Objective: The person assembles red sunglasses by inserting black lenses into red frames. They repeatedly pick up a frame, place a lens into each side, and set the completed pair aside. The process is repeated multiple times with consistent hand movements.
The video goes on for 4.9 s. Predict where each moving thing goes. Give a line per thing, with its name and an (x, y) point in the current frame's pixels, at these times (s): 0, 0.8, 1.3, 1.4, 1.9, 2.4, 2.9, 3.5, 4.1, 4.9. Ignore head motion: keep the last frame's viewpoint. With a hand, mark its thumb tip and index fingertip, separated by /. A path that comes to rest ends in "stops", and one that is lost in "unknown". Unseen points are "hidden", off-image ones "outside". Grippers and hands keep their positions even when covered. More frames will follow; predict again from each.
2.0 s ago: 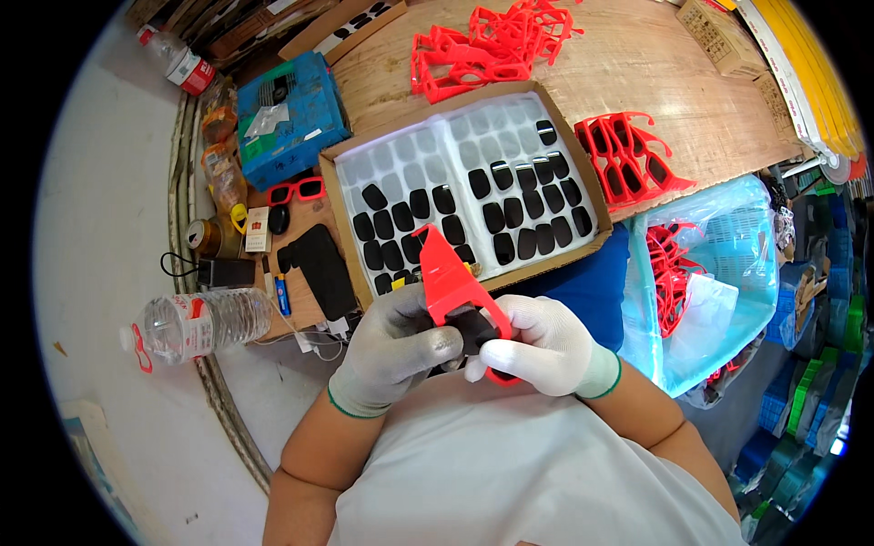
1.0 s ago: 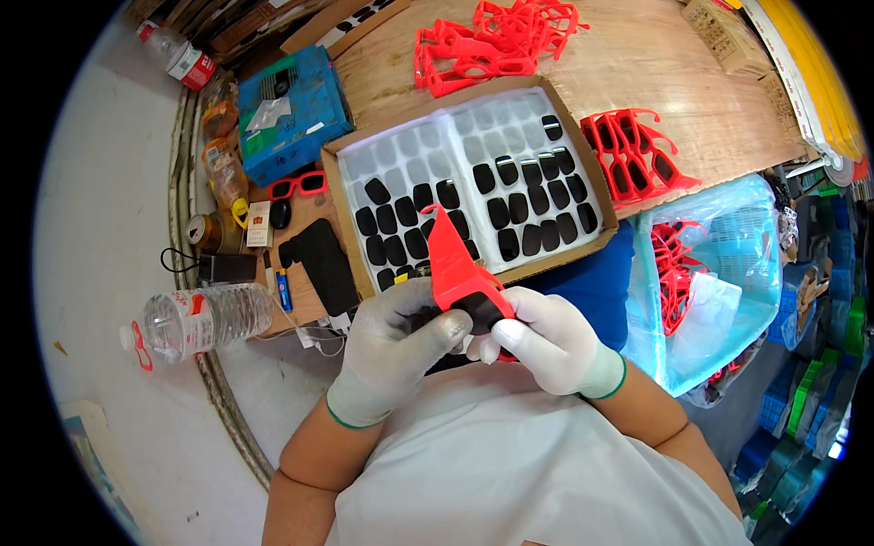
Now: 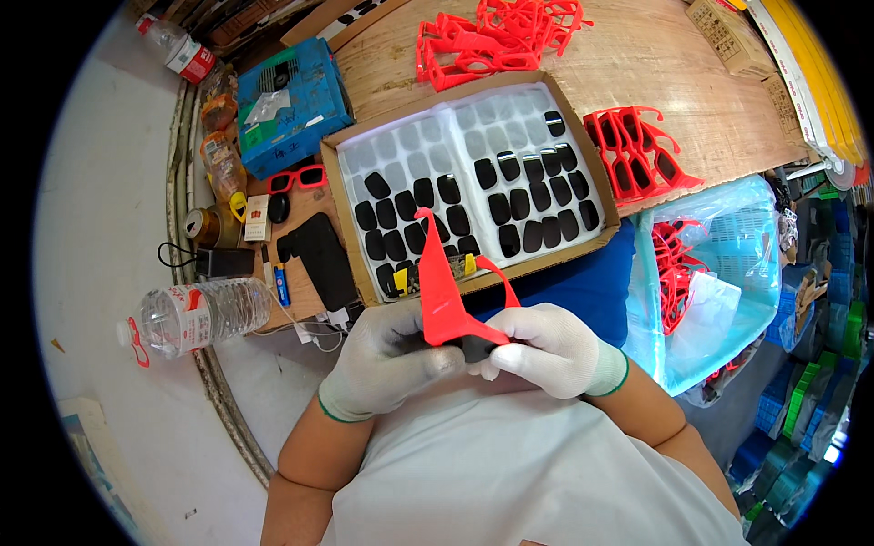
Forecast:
red sunglasses frame: (462, 325) (460, 297) (458, 318) (456, 320) (448, 323) (453, 317) (461, 297) (439, 281) (446, 290) (455, 324)
black lens: (472, 348) (466, 318) (476, 339) (472, 342) (461, 345) (457, 342) (457, 305) (398, 264) (402, 272) (407, 328)
left hand: (457, 357)/(473, 333) (450, 314)/(454, 304) (458, 351)/(471, 329) (459, 356)/(473, 336) (445, 356)/(458, 333) (438, 353)/(451, 327) (448, 313)/(448, 297) (374, 270)/(388, 260) (386, 285)/(398, 258) (405, 345)/(378, 302)
right hand: (497, 353)/(482, 357) (488, 329)/(470, 329) (491, 343)/(480, 352) (485, 345)/(477, 353) (476, 352)/(464, 350) (486, 354)/(478, 350) (477, 323)/(484, 332) (501, 322)/(488, 314) (519, 341)/(492, 326) (543, 338)/(517, 330)

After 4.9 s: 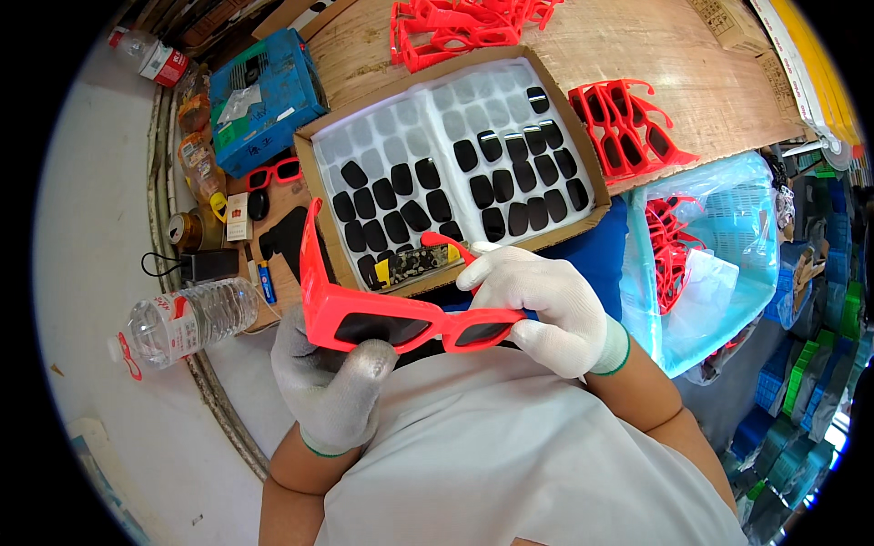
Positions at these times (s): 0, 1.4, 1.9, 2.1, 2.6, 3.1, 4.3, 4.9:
red sunglasses frame: (430, 322) (465, 263) (445, 195) (427, 259) (463, 243) (676, 109) (653, 120) (653, 120)
black lens: (380, 329) (477, 257) (415, 148) (387, 221) (440, 218) (669, 96) (645, 99) (645, 99)
left hand: (378, 348)/(348, 304) (463, 262)/(454, 237) (451, 281)/(463, 254) (448, 319)/(354, 249) (463, 227)/(460, 166) (375, 57)/(358, 42) (401, 66)/(387, 54) (391, 40)/(397, 43)
right hand: (526, 333)/(499, 325) (485, 278)/(471, 246) (481, 298)/(458, 204) (483, 349)/(462, 226) (499, 287)/(467, 190) (669, 111)/(671, 118) (531, 112)/(529, 114) (527, 156)/(530, 163)

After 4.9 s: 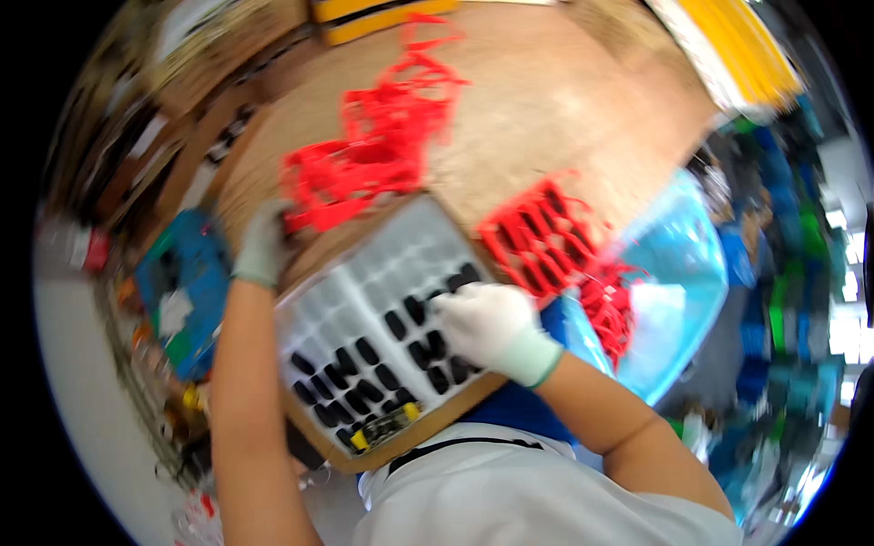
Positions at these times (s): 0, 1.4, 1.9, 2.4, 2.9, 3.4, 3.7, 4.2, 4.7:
red sunglasses frame: (311, 205) (479, 490) (463, 490) (472, 495) (450, 491) (460, 489) (467, 482) (462, 479) (456, 480)
black lens: hidden (481, 477) (462, 476) (476, 488) (455, 485) (464, 487) (474, 485) (467, 481) (462, 482)
left hand: (285, 202)/(292, 200) (457, 471)/(460, 445) (441, 479)/(445, 460) (453, 492)/(459, 468) (438, 486)/(437, 466) (446, 486)/(443, 471) (451, 486)/(452, 473) (448, 483)/(449, 470) (443, 486)/(446, 465)
right hand: (449, 319)/(453, 320) (483, 451)/(467, 448) (476, 463)/(453, 460) (483, 469)/(462, 466) (469, 474)/(444, 469) (477, 472)/(448, 467) (486, 469)/(458, 472) (479, 465)/(457, 469) (469, 467)/(458, 465)

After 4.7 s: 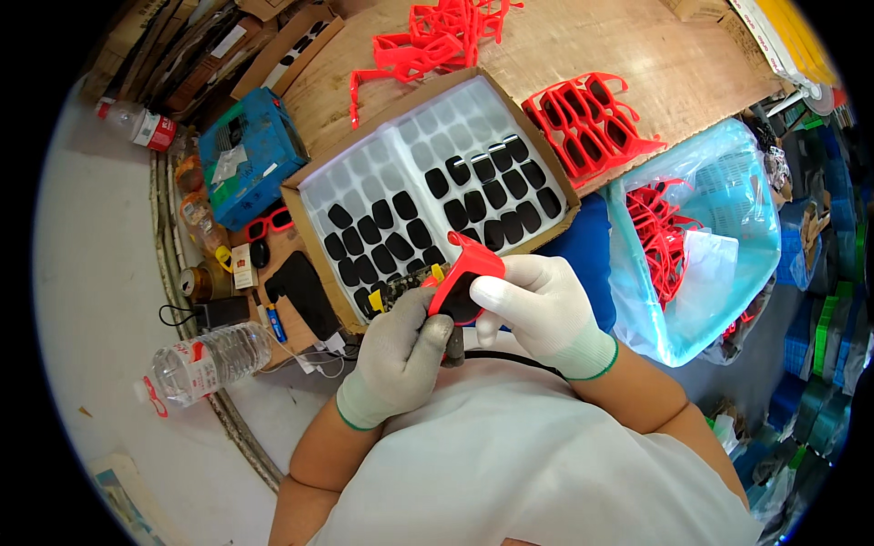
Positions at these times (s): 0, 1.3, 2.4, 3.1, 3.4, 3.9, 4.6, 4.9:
red sunglasses frame: (455, 280) (445, 295) (447, 293) (444, 301) (433, 296) (437, 295) (436, 311) (439, 305)
black lens: (463, 298) (457, 303) (458, 308) (452, 316) (445, 303) (446, 310) (450, 325) (453, 316)
left hand: (443, 318)/(454, 306) (433, 322)/(453, 317) (436, 326)/(451, 317) (436, 341)/(430, 308) (437, 338)/(438, 317) (430, 320)/(442, 325) (436, 354)/(449, 335) (439, 345)/(449, 319)
right hand: (477, 286)/(466, 295) (476, 294)/(451, 296) (479, 294)/(457, 302) (460, 313)/(449, 306) (461, 303)/(447, 304) (455, 320)/(444, 313) (470, 323)/(444, 316) (475, 320)/(448, 311)

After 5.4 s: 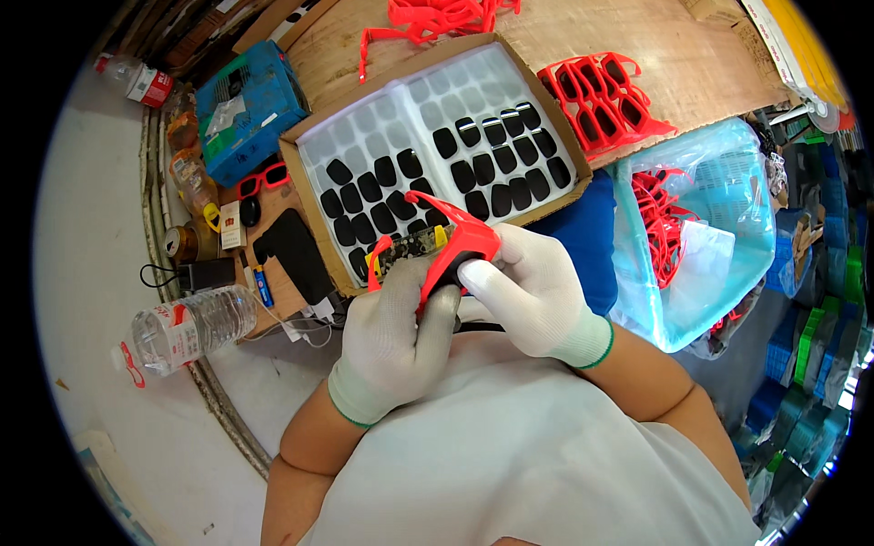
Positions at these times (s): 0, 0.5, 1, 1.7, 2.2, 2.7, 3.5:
red sunglasses frame: (448, 257) (442, 246) (449, 254) (477, 194) (467, 236) (484, 221) (451, 276)
black lens: (455, 273) (450, 263) (461, 264) (505, 241) (493, 284) (490, 275) (476, 334)
black lens: (340, 172) (340, 172) (340, 172) (338, 174) (331, 172) (325, 265) (449, 305)
left hand: (447, 294)/(444, 271) (431, 289)/(432, 255) (451, 289)/(447, 257) (337, 184)/(318, 176) (337, 172)/(322, 168) (327, 274)/(318, 260) (419, 315)/(447, 279)
right hand: (467, 267)/(457, 265) (460, 279)/(451, 268) (477, 266)/(487, 198) (530, 261)/(503, 243) (511, 298)/(487, 246) (499, 303)/(455, 225) (480, 319)/(454, 318)

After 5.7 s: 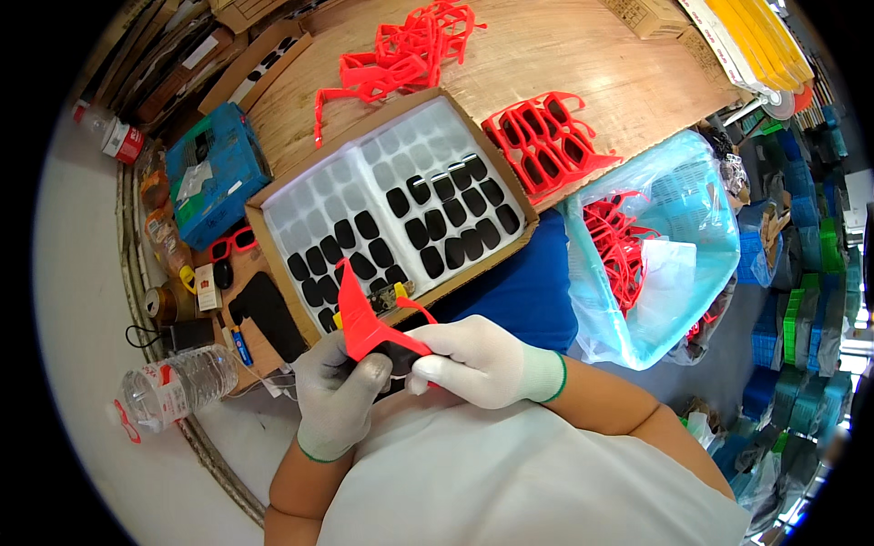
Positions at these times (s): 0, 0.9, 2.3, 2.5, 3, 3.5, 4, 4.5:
red sunglasses frame: (386, 339) (387, 368) (395, 326) (400, 330) (396, 325) (389, 326) (424, 295) (422, 308)
black lens: hidden hidden hidden (442, 382) (416, 340) (392, 298) (433, 246) (437, 261)
black lens: (393, 358) (400, 385) (390, 338) (394, 341) (402, 337) (400, 340) (410, 336) (409, 344)
left hand: (378, 358)/(388, 342) (383, 397)/(389, 374) (375, 344)/(380, 331) (375, 347)/(384, 332) (400, 350)/(391, 329) (385, 362)/(382, 350) (391, 355)/(396, 330) (407, 346)/(406, 334)
right hand: (423, 364)/(401, 363) (413, 387)/(399, 376) (418, 362)/(410, 351) (425, 365)/(410, 353) (431, 352)/(417, 340) (438, 315)/(425, 297) (436, 316)/(417, 315) (428, 327)/(427, 323)

